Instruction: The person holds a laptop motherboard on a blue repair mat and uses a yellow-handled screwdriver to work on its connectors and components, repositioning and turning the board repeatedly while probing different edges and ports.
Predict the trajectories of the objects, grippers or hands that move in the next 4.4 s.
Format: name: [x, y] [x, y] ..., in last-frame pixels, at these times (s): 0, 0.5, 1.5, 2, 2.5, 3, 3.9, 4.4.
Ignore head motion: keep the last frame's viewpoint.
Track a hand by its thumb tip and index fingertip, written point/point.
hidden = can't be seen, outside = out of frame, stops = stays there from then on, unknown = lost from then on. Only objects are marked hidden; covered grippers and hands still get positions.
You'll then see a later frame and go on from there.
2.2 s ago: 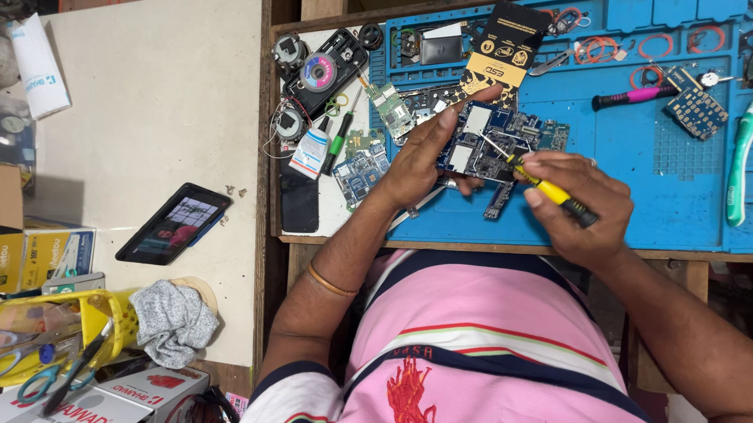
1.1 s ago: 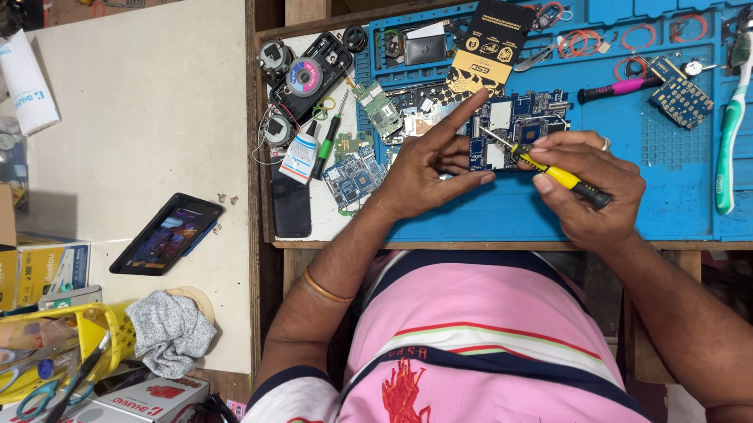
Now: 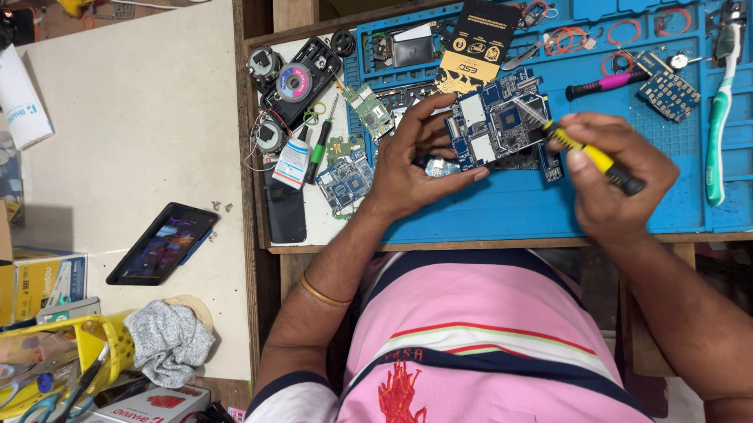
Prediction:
blue motherboard with two white shields: [500, 122] [497, 124] [493, 122] [487, 111] [484, 112] [489, 100] [492, 93] [494, 94]
yellow and black screwdriver: [591, 152] [607, 135] [613, 121] [578, 133] [577, 127] [586, 132] stops
left hand: [479, 174]/[451, 95] [478, 178]/[450, 102] [472, 179]/[440, 108] [475, 176]/[427, 100] [480, 181]/[423, 109] [476, 170]/[429, 91] [470, 154]/[433, 83] [470, 156]/[436, 89]
right hand: [569, 155]/[569, 134] [593, 126]/[591, 113] [595, 118]/[589, 106] [558, 142]/[558, 120] [551, 151]/[565, 117] [553, 148]/[567, 121] [550, 150]/[562, 127] [552, 144]/[562, 121]

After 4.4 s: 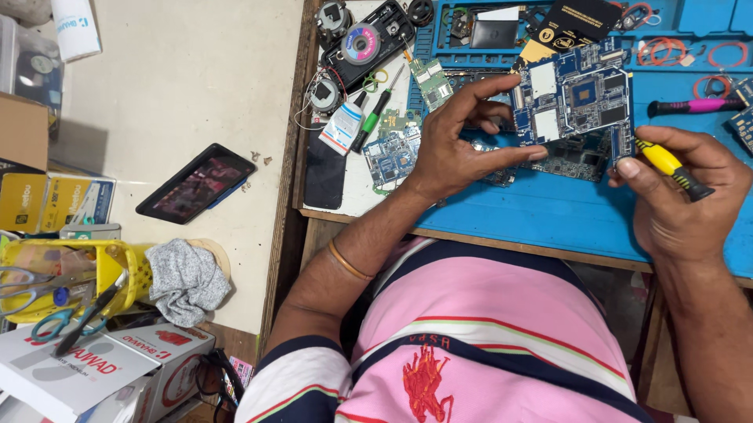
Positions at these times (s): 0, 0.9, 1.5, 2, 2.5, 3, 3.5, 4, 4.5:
blue motherboard with two white shields: [573, 98] [599, 121] [580, 156] [576, 165] [562, 145] [558, 123] [552, 127] [566, 142] [568, 147]
yellow and black screwdriver: [658, 155] [712, 139] [702, 145] [700, 144] [631, 247] [613, 219] [616, 221] [695, 192] [665, 169]
left hand: [531, 157]/[514, 81] [521, 151]/[528, 139] [523, 207]/[552, 115] [523, 184]/[545, 137] [510, 136]/[523, 111] [503, 127]/[517, 90] [504, 130]/[517, 97] [512, 135]/[513, 120] [519, 147]/[520, 130]
right hand: [621, 161]/[638, 139] [685, 145]/[693, 135] [669, 150]/[681, 144] [665, 151]/[678, 145] [591, 236]/[609, 229] [581, 213]/[592, 203] [582, 213]/[595, 205] [650, 186]/[684, 175] [632, 162]/[656, 151]

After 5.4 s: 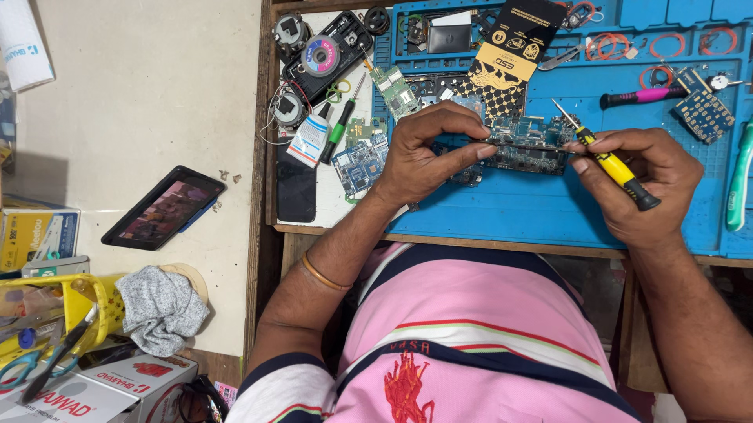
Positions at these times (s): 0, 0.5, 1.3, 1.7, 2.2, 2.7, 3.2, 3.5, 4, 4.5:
blue motherboard with two white shields: [527, 147] [527, 133] [521, 135] [517, 141] [516, 154] [506, 150] [519, 129] [540, 111] [555, 121] [554, 132]
yellow and black screwdriver: [609, 162] [612, 153] [612, 156] [607, 160] [595, 169] [598, 171] [610, 160] [627, 147] stops
left hand: [486, 154]/[483, 138] [492, 160]/[487, 115] [508, 191]/[490, 113] [510, 189]/[486, 113] [511, 209]/[502, 128] [501, 197]/[500, 111] [504, 178]/[485, 84] [505, 177]/[490, 89] [506, 179]/[492, 121] [506, 170]/[494, 130]
right hand: [581, 158]/[598, 151] [581, 153]/[594, 143] [581, 159]/[592, 145] [578, 163]/[588, 149] [571, 170]/[582, 158] [568, 174]/[578, 158] [577, 166]/[590, 150] [590, 154]/[607, 135] [587, 151]/[605, 135] [591, 151]/[614, 140]

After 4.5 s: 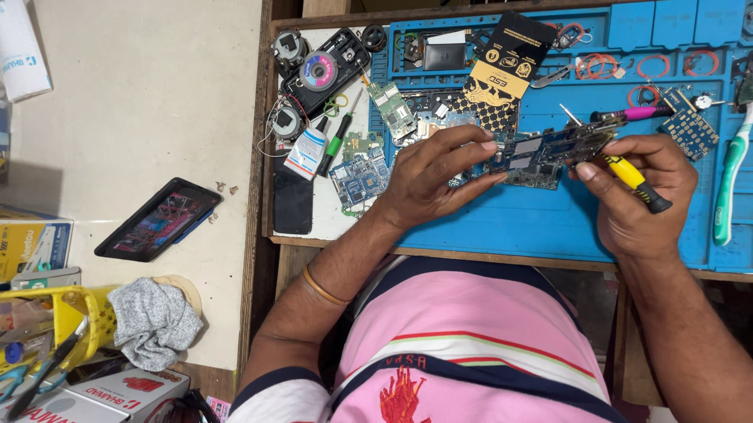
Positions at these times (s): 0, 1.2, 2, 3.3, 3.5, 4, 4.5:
blue motherboard with two white shields: [548, 149] [523, 151] [517, 134] [507, 132] stops
yellow and black screwdriver: [621, 168] [616, 174] [615, 169] [603, 167] [599, 170] stops
left hand: [502, 186]/[491, 148] [496, 195]/[483, 129] [494, 197]/[474, 108] [491, 197]/[463, 107] stops
right hand: [585, 168]/[606, 157] [582, 177]/[599, 163] [584, 175]/[595, 158] [566, 184]/[600, 154] [562, 189]/[598, 156] [560, 189]/[591, 152] [563, 190]/[594, 157]

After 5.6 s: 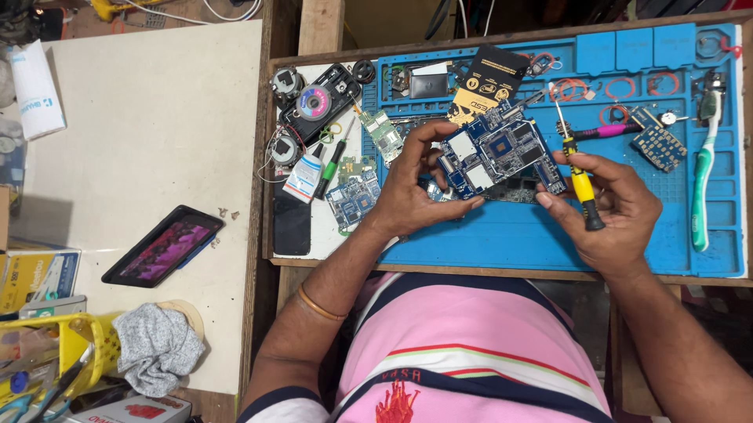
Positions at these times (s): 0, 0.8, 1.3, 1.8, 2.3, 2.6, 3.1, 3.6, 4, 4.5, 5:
blue motherboard with two white shields: [492, 149] [494, 160] [496, 163] [497, 164] [498, 165] [499, 165] [497, 164] [493, 158] [496, 160] stops
yellow and black screwdriver: [579, 177] [563, 201] [563, 202] [564, 205] [562, 211] [564, 211] [562, 211] [611, 181] [573, 194] stops
left hand: [476, 206]/[452, 128] [478, 214]/[466, 136] [478, 215]/[464, 138] [478, 218]/[463, 141] [479, 217]/[463, 145] [480, 218]/[462, 145] [480, 217]/[461, 147] [476, 216]/[448, 138] [477, 217]/[453, 135] [478, 221]/[461, 134] [480, 222]/[461, 136]
right hand: [546, 197]/[574, 158] [546, 204]/[550, 182] [543, 203]/[545, 184] [540, 206]/[544, 188] [540, 209]/[542, 194] [542, 209]/[544, 194] [541, 208]/[543, 191] [586, 185]/[588, 165] [551, 194]/[539, 187] [557, 194]/[541, 194] [560, 195]/[543, 195]

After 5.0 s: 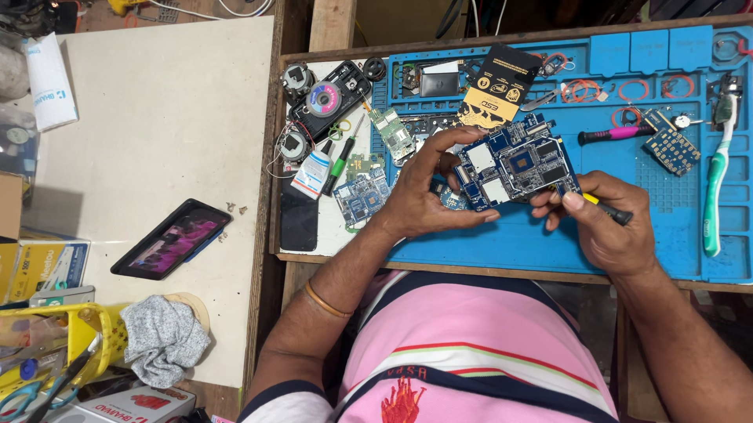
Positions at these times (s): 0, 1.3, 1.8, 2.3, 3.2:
blue motherboard with two white shields: [512, 162] [508, 144] [506, 148] [505, 147] [514, 150]
left hand: [490, 222]/[474, 135] [490, 211]/[462, 124] [488, 211]/[463, 124] [488, 211]/[464, 125] [465, 165]/[469, 130]

